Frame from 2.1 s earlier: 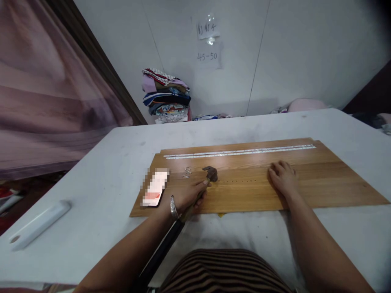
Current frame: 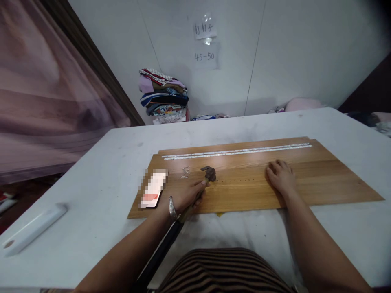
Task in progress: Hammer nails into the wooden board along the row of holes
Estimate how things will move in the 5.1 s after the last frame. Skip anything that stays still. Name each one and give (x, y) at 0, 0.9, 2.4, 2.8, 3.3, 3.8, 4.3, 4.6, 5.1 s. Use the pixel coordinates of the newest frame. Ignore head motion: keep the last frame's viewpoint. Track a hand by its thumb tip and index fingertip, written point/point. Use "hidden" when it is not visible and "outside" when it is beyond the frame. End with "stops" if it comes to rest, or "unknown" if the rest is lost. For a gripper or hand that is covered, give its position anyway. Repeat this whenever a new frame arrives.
claw hammer with black and yellow handle: (181, 219) (180, 219) (181, 219) (178, 216) (224, 167) (262, 210) (254, 216) (251, 217) (250, 219)
left hand: (209, 178)/(209, 187) (208, 178)/(209, 187) (208, 178)/(209, 187) (205, 173)/(207, 181) (210, 125)/(212, 134) (211, 189)/(211, 193) (207, 193)/(207, 198) stops
right hand: (269, 167)/(268, 166) (269, 167)/(268, 166) (269, 168)/(268, 165) (270, 166)/(268, 163) (233, 163)/(226, 156) (237, 188)/(244, 195) (227, 196)/(236, 200) (225, 196)/(234, 201) (223, 198)/(228, 198)

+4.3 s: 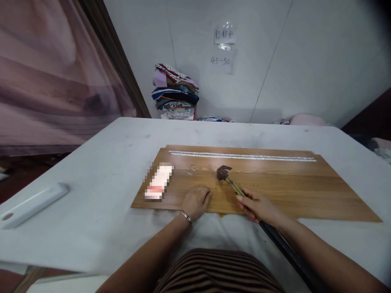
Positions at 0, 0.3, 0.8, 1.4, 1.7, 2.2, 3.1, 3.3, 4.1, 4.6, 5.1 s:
claw hammer with black and yellow handle: (260, 220) (256, 221) (255, 222) (253, 222) (253, 223) (253, 222) (251, 226) stops
left hand: (211, 193)/(211, 197) (211, 193)/(210, 197) (209, 193)/(210, 195) (207, 193)/(208, 195) (206, 192)/(208, 195) (205, 184)/(208, 186) stops
right hand: (235, 196)/(241, 203) (232, 197)/(239, 203) (230, 199)/(232, 199) (230, 202)/(234, 204) (230, 201)/(234, 200) (229, 201)/(235, 201) (229, 202)/(231, 202) (229, 202)/(232, 203) stops

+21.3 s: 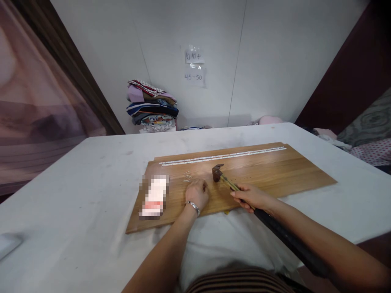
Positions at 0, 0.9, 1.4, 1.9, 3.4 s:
claw hammer with black and yellow handle: (254, 210) (255, 210) (255, 210) (254, 210) (234, 191)
left hand: (203, 188)/(206, 188) (206, 187)/(206, 192) (207, 187)/(206, 193) (207, 187)/(206, 193) (214, 171)/(214, 176)
right hand: (230, 194)/(237, 196) (230, 195)/(237, 197) (230, 194)/(238, 197) (230, 194)/(237, 196) (214, 173)/(219, 174)

